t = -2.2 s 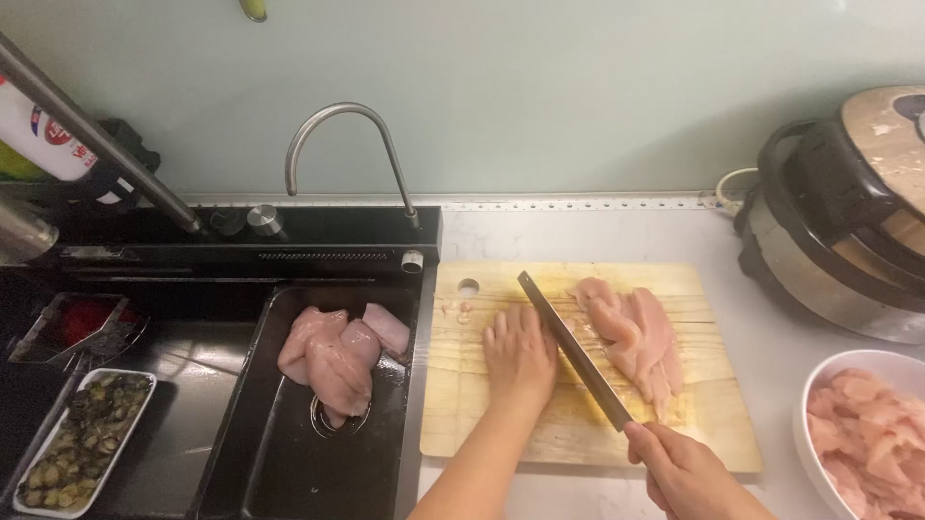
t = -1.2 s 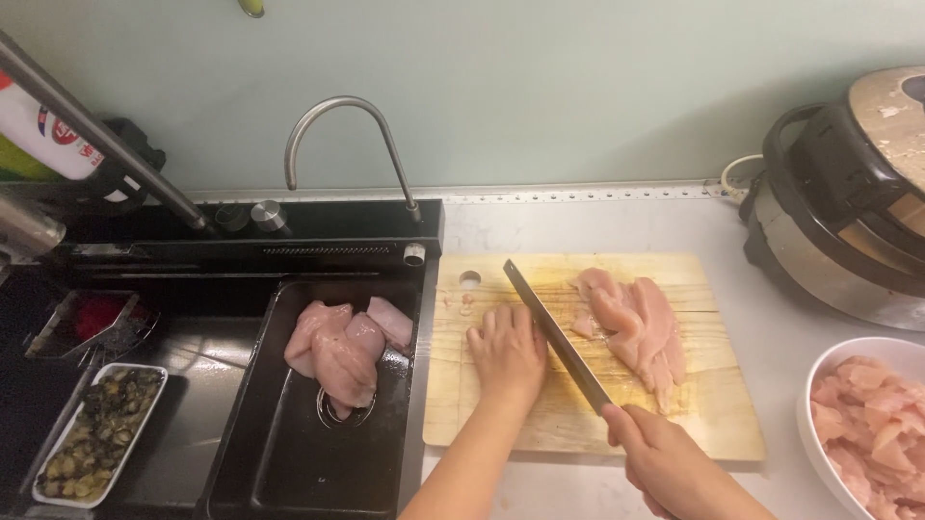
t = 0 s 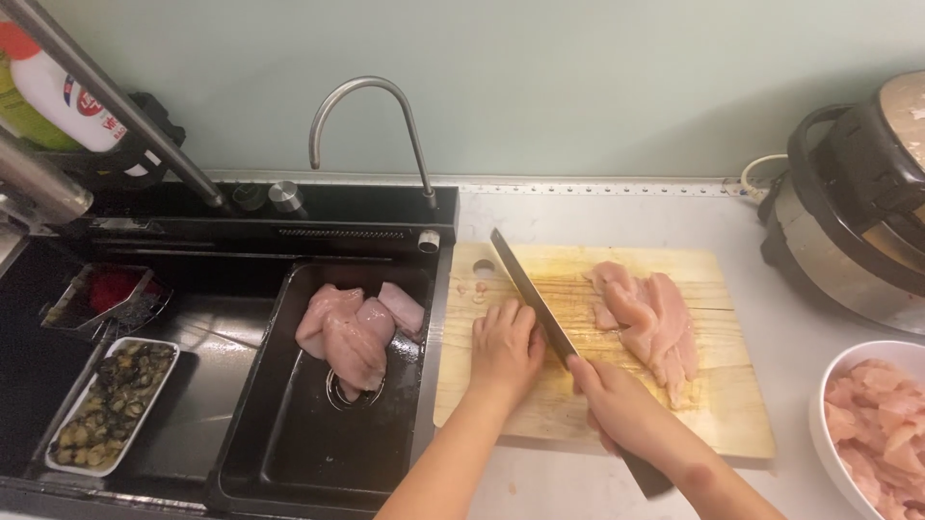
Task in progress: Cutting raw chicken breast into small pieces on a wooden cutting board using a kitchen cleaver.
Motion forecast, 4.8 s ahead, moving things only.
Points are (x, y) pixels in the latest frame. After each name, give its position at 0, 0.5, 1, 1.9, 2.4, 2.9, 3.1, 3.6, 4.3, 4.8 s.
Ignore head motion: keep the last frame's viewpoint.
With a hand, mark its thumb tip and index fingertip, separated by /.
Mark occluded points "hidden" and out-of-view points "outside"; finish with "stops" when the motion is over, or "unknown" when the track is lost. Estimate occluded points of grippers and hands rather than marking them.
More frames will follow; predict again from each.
steel cleaver with black handle: (549, 325) (647, 330) (574, 361) (608, 333) (638, 358) (635, 352) (652, 363) (679, 312) (664, 346) (644, 415)
left hand: (535, 336)/(533, 328) (525, 323)/(523, 317) (527, 330)/(523, 327) (533, 324)/(525, 320) (523, 354)/(510, 317) (580, 361)/(595, 343) (651, 361)/(646, 327) (472, 295)/(473, 284) (498, 340)/(496, 330) (501, 344)/(500, 328)
right hand: (574, 358)/(579, 394) (694, 367)/(676, 418) (615, 401)/(614, 450) (647, 370)/(642, 412) (676, 439)/(683, 437) (675, 415)/(688, 448) (667, 417)/(693, 449) (703, 429)/(712, 444) (685, 456)/(701, 460) (689, 490)/(703, 512)

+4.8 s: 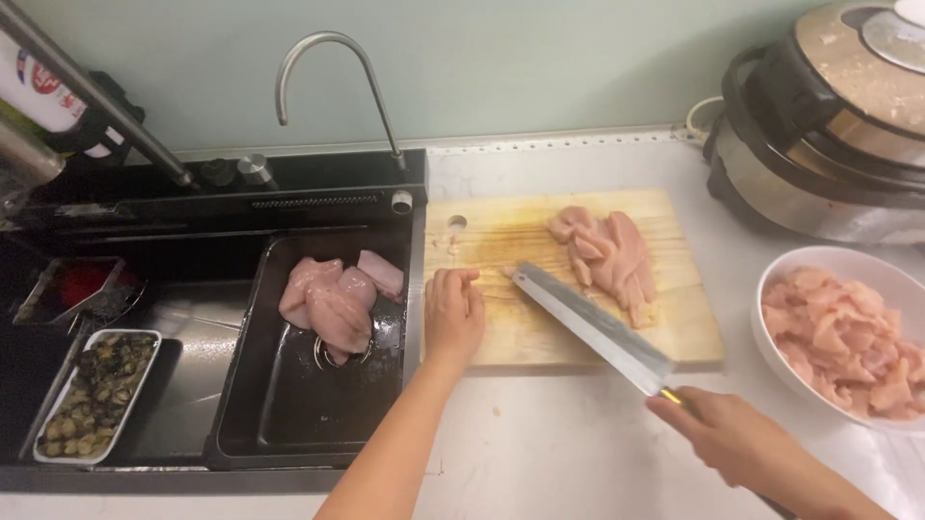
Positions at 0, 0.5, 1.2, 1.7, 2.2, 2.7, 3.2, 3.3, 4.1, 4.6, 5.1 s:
steel cleaver with black handle: (610, 341) (629, 301) (643, 283) (659, 334) (671, 306) (647, 304) (615, 308) (604, 351) (648, 302) (683, 311) (665, 307)
raw chicken piece: (512, 272) (512, 272) (537, 278) hidden hidden hidden hidden hidden hidden hidden hidden
raw chicken piece: hidden hidden hidden hidden hidden (525, 280) (512, 288) (512, 288) (555, 285) hidden hidden
left hand: (475, 291)/(473, 276) (475, 282)/(472, 259) (523, 291)/(522, 280) (707, 285)/(722, 261) (576, 259)/(588, 249) (518, 289)/(519, 254) (473, 307)/(472, 275) (480, 306)/(474, 277) (556, 304)/(553, 268) (625, 237)/(631, 221) (568, 268)/(572, 245)
right hand: (651, 398)/(666, 417) (658, 392)/(677, 400) (675, 348)/(683, 387) (665, 362)/(664, 399) (696, 369)/(700, 410) (682, 378)/(690, 410) (645, 390)/(649, 408) (643, 405)/(660, 410) (681, 361)/(680, 406) (710, 374)/(708, 418) (696, 370)/(699, 410)

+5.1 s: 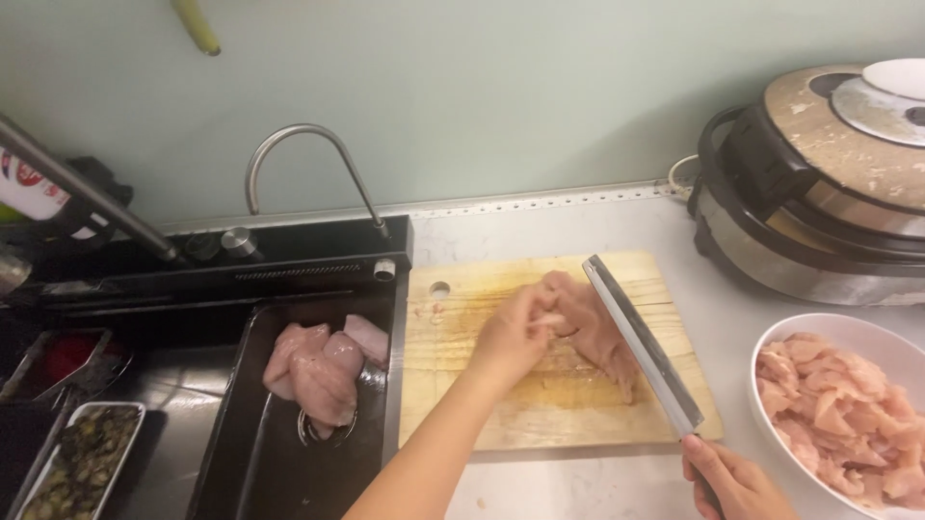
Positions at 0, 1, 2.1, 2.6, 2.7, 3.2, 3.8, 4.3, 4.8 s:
steel cleaver with black handle: (653, 365) (590, 392) (639, 341) (664, 373) (663, 373) (634, 364) (630, 363) (638, 338) (631, 321)
raw chicken piece: hidden hidden hidden hidden (575, 327) (531, 339) (531, 339) (543, 331) hidden
left hand: (547, 333)/(550, 308) (468, 358)/(462, 341) (798, 387)/(801, 310) (557, 322)/(577, 298) (562, 328)/(580, 296) (496, 371)/(489, 332) (489, 342)/(486, 320) (550, 325)/(547, 302) (857, 352)/(848, 301)
right hand: (687, 435)/(695, 477) (636, 457)/(654, 454) (698, 453)/(694, 499) (700, 442)/(703, 490) (697, 442)/(703, 491) (672, 458)/(684, 474) (672, 464)/(696, 499) (669, 401)/(678, 456) (680, 410)/(681, 459)

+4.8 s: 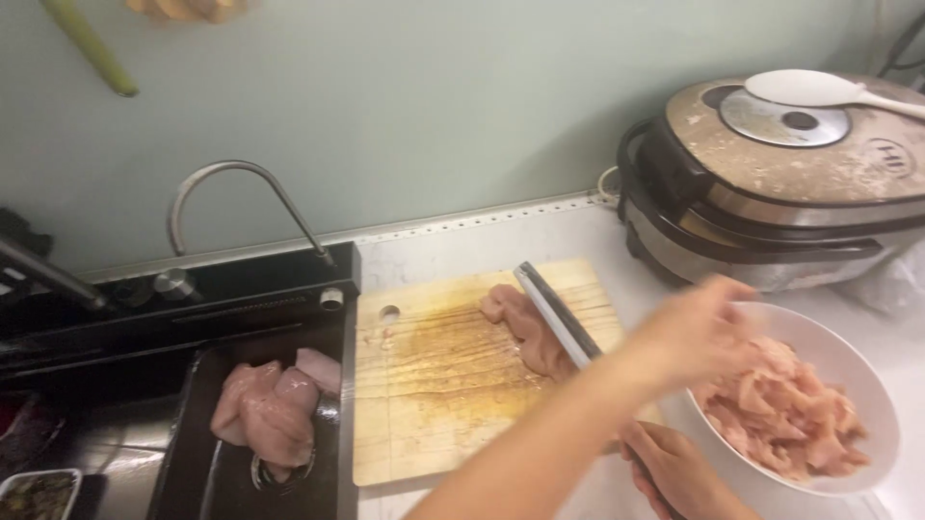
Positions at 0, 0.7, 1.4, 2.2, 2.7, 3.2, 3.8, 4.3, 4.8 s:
steel cleaver with black handle: (571, 332) (599, 363) (553, 361) (552, 400) (587, 371) (618, 359) (608, 360) (519, 395) (474, 356)
raw chicken piece: hidden (470, 327) (453, 363) (453, 363) hidden hidden hidden hidden hidden
raw chicken strip: hidden hidden hidden hidden hidden (530, 325) (489, 325) (465, 356) (458, 360)
left hand: (754, 344)/(744, 299) (476, 346)/(479, 318) (423, 370)/(419, 368) (437, 355)/(433, 344) (573, 347)/(565, 305) (522, 331)/(530, 307) (508, 299)/(500, 298) (458, 355)/(450, 354) (463, 358)/(454, 348)
right hand: (620, 414)/(627, 461) (631, 425)/(643, 472) (586, 443)/(611, 469) (589, 450)/(615, 491) (623, 421)/(626, 468) (650, 418)/(655, 475) (625, 428)/(629, 441) (562, 443)/(564, 472) (496, 391)/(509, 421)

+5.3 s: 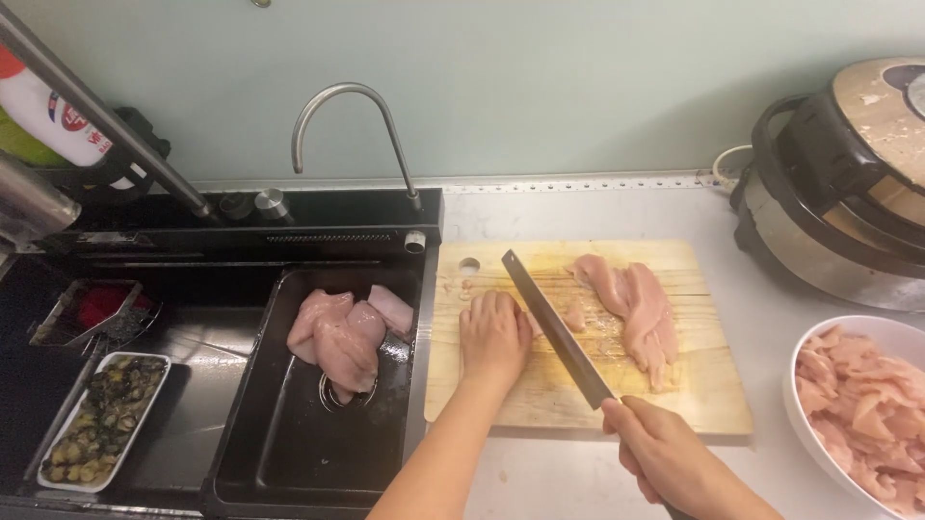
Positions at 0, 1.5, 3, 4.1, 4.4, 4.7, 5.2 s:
steel cleaver with black handle: (571, 351) (603, 327) (581, 332) (633, 324) (615, 348) (607, 399) (606, 354)
raw chicken strip: (529, 324) (510, 342) (531, 335) (517, 334) (530, 334) stops
left hand: (521, 316)/(513, 312) (510, 344)/(498, 339) (514, 316)/(509, 316) (526, 347)/(509, 311) (499, 350)/(483, 318) (496, 346)/(485, 319) (488, 345)/(486, 320)
right hand: (608, 396)/(610, 432) (631, 366)/(623, 399) (615, 378)/(615, 410) (647, 402)/(643, 375) (674, 413)/(703, 441) (667, 474)/(701, 483) (656, 446)/(684, 457)

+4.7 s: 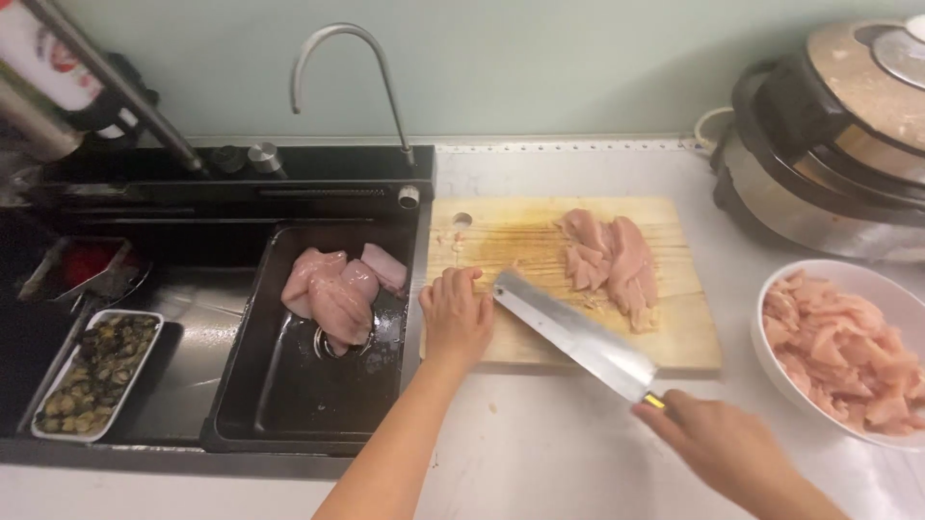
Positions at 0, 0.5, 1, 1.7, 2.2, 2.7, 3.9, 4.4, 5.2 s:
steel cleaver with black handle: (593, 348) (593, 305) (618, 327) (619, 305) (644, 298) (646, 316) (585, 333) (615, 286) (631, 285)
raw chicken strip: (520, 285) (520, 285) (520, 285) (520, 285) (540, 305) hidden hidden hidden hidden
left hand: (487, 299)/(478, 273) (480, 297)/(478, 273) (481, 299)/(479, 276) (483, 279)/(486, 248) (530, 316)/(547, 298) (767, 232)/(786, 210) (478, 296)/(474, 260) (475, 293)/(478, 265) (535, 289)/(540, 264)
right hand: (647, 411)/(678, 420) (637, 386)/(662, 398) (661, 409)/(677, 422) (653, 398)/(666, 407) (672, 356)/(673, 395) (673, 373)/(668, 403) (619, 396)/(637, 416) (635, 366)/(648, 393) (656, 337)/(658, 382)

